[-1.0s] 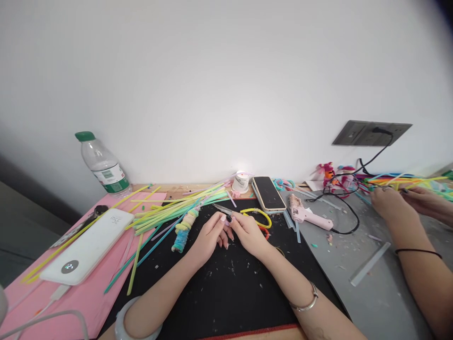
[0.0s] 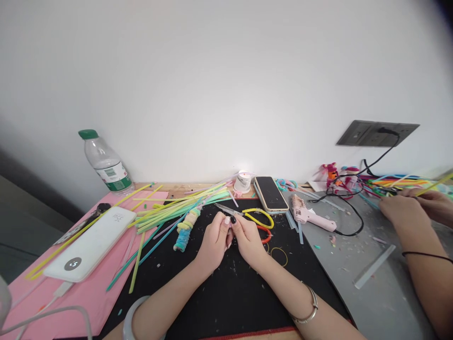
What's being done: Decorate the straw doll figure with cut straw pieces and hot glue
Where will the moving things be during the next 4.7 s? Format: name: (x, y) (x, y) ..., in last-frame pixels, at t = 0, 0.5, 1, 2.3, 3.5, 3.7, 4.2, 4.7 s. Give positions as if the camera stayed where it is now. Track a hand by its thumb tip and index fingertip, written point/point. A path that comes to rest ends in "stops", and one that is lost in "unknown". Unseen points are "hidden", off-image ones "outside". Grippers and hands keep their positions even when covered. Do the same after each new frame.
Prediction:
small lilac pipe-cleaner doll figure: (230, 223) (230, 221) (234, 217) (235, 216) (239, 211) (239, 210) (234, 217) (235, 217)
left hand: (230, 218)/(228, 233) (229, 217)/(228, 232) (211, 200)/(210, 208) (191, 178)/(190, 178) (233, 179)/(233, 186) (240, 206)/(241, 207) (234, 214)/(231, 213) (237, 218)/(235, 215)
right hand: (232, 218)/(230, 235) (233, 217)/(230, 232) (242, 212)/(244, 227) (241, 211)/(243, 226) unknown

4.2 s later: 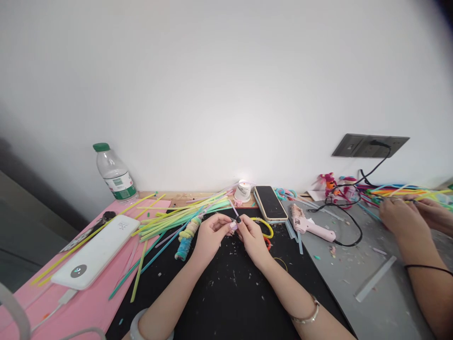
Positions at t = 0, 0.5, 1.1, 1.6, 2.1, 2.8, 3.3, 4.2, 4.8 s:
long lilac pipe cleaner: (166, 240) (166, 240) (166, 240) (170, 232) (158, 217) (165, 201) (170, 179) (179, 134) (220, 246)
left hand: (233, 222)/(231, 222) (236, 226)/(235, 223) (218, 218)/(220, 213) (173, 228)/(172, 227) (161, 213)/(158, 217) (177, 200)/(176, 196) unknown

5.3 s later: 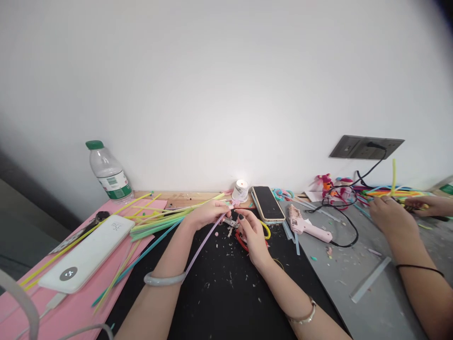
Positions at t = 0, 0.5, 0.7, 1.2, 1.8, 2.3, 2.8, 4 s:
small lilac pipe-cleaner doll figure: (243, 226) (253, 223) (231, 221) (218, 226) (226, 226) (226, 229) (225, 231) (221, 227)
long lilac pipe cleaner: (211, 232) (239, 235) (248, 249) (258, 266) (262, 276) (263, 278) (264, 281) (266, 282)
left hand: (235, 210)/(232, 219) (253, 219)/(254, 227) (231, 218)/(238, 213) (221, 225)/(225, 225) (222, 231)/(230, 226) (225, 235)/(227, 234) (227, 234)/(232, 229) (223, 225)/(226, 222)

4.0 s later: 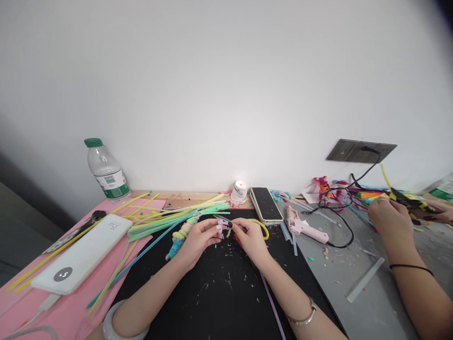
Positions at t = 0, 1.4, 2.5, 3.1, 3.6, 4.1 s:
long lilac pipe cleaner: (264, 281) (263, 271) (256, 264) (256, 266) stops
right hand: (233, 224)/(227, 226) (257, 204)/(271, 196) (233, 228)/(225, 226) stops

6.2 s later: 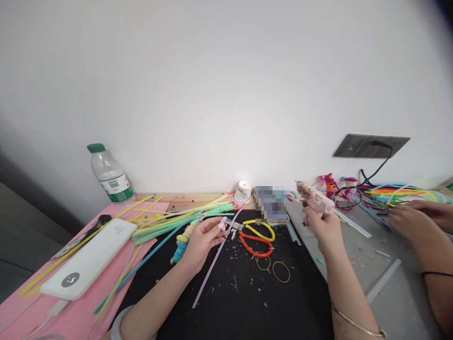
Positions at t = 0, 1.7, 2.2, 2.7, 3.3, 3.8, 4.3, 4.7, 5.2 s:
long lilac pipe cleaner: (217, 256) (217, 256) (217, 256) (217, 256) (217, 256) (220, 257) (259, 268) (268, 276) (273, 280)
pink hot glue gun: (318, 199) (253, 226) (283, 210) (303, 219) (308, 225) stops
right hand: (304, 208)/(304, 202) (247, 232)/(239, 219) (280, 217)/(275, 207) (318, 233)/(307, 216) (271, 208)/(264, 202) (238, 216)/(237, 208) (240, 219)/(235, 212) (237, 222)/(233, 225) (238, 224)/(236, 227)

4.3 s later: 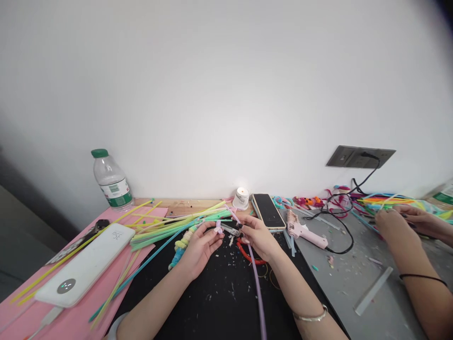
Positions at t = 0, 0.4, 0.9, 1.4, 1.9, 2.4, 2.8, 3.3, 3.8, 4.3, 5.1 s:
small lilac pipe-cleaner doll figure: (219, 228) (220, 230) (223, 233) stops
long lilac pipe cleaner: (256, 273) (264, 281) (269, 285) stops
left hand: (219, 230)/(216, 225) (221, 230)/(219, 226) (223, 233)/(222, 230) (224, 234)/(224, 232) (225, 235)/(224, 232) (226, 234)/(224, 233) (225, 234)/(224, 233) (227, 235)/(224, 232) (226, 234)/(224, 230) stops
right hand: (238, 225)/(233, 218) (235, 228)/(231, 231) (235, 230)/(234, 233) stops

